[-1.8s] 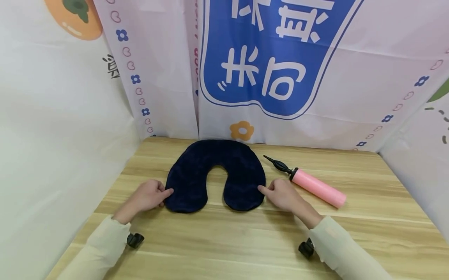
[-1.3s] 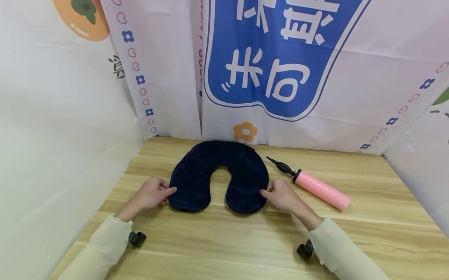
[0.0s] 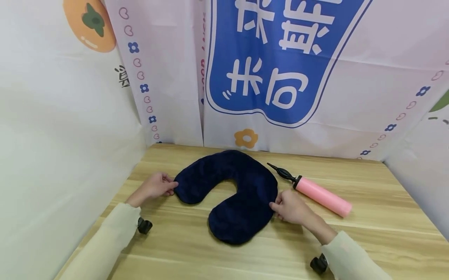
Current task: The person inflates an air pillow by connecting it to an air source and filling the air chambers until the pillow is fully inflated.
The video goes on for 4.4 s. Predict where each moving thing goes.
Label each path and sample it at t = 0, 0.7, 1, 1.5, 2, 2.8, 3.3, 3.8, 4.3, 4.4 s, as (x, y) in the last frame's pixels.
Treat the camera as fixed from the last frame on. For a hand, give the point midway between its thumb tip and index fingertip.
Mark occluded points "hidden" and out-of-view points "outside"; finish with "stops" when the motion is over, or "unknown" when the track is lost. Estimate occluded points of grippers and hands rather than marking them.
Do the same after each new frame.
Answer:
navy U-shaped inflatable neck pillow: (241, 170) (255, 190) (256, 192) (249, 211) (249, 210) (238, 194) (236, 195) (237, 193) (237, 185) (237, 185)
left hand: (171, 184) (190, 211) (196, 219) (179, 199) (173, 209) (164, 178) (210, 221) (212, 224) (219, 202) (220, 202)
right hand: (266, 208) (273, 194) (272, 198) (263, 227) (262, 183) (261, 188) (248, 224) (233, 231) (223, 212) (221, 209)

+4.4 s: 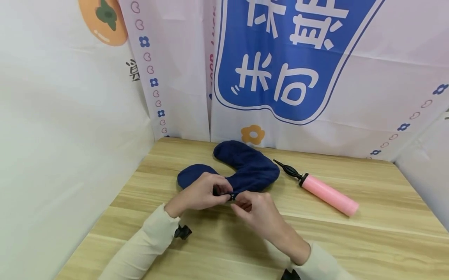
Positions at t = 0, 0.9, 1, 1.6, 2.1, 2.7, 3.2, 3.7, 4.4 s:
navy U-shaped inflatable neck pillow: (243, 180) (243, 183) (244, 184) (239, 185) (236, 186) (230, 187) (230, 185) (228, 185) (225, 186)
left hand: (226, 196) (228, 203) (227, 205) (225, 207) (225, 205) (234, 205) (232, 201) (225, 200) (221, 206)
right hand: (227, 204) (235, 207) (236, 208) (242, 207) (247, 204) (244, 205) (253, 201) (257, 193) (257, 185)

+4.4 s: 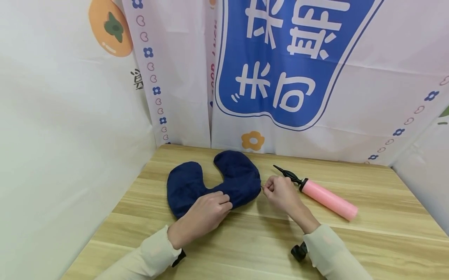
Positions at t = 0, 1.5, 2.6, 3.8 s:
navy U-shaped inflatable neck pillow: (227, 191) (222, 203) stops
left hand: (223, 210) (202, 231) (196, 202) (220, 204)
right hand: (258, 189) (251, 204) (245, 187) (225, 207)

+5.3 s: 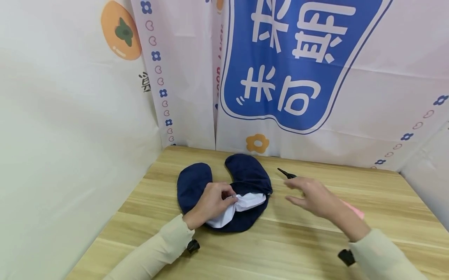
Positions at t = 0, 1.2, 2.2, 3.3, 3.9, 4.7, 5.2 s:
pink hand pump with black nozzle: (327, 197) (323, 192) (291, 207) (294, 209) (292, 212) (288, 218) (285, 219)
left hand: (232, 199) (234, 194) (233, 186) (236, 183) (234, 184) (234, 188) (230, 191)
right hand: (278, 190) (324, 197) (297, 217) (300, 222) (294, 223) (298, 235) (293, 235)

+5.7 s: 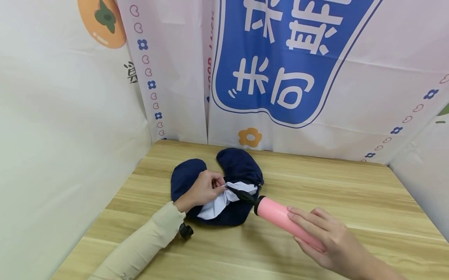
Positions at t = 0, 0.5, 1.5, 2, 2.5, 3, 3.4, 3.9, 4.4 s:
navy U-shaped inflatable neck pillow: (224, 199) (225, 200) (216, 184) (218, 184) (215, 182) (206, 174) (209, 177) (204, 172) (205, 178)
pink hand pump with black nozzle: (277, 215) (276, 213) (258, 199) (259, 207) (255, 207) (261, 209) (260, 210) (249, 202) (264, 212)
left hand: (219, 189) (217, 189) (207, 171) (231, 193) (232, 180) (220, 169) (225, 177) (222, 173) (225, 177)
right hand: (285, 228) (284, 223) (263, 206) (263, 216) (260, 217) (268, 222) (269, 223) (253, 216) (268, 222)

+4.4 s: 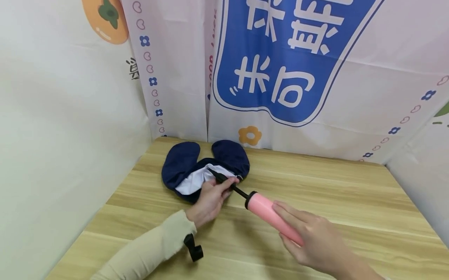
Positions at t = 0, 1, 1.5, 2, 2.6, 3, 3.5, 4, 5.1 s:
navy U-shaped inflatable neck pillow: (206, 175) (208, 178) (204, 172) (205, 181) (202, 177) (207, 181) (201, 176) (204, 184) (202, 178)
pink hand pump with black nozzle: (264, 208) (270, 215) (256, 206) (262, 218) (267, 220) (259, 217) (274, 221) (252, 215) (254, 210)
left hand: (225, 175) (229, 181) (227, 175) (229, 185) (223, 180) (232, 187) (224, 179) (230, 191) (228, 184)
right hand: (268, 218) (276, 227) (261, 219) (267, 227) (277, 234) (264, 225) (286, 236) (257, 224) (258, 222)

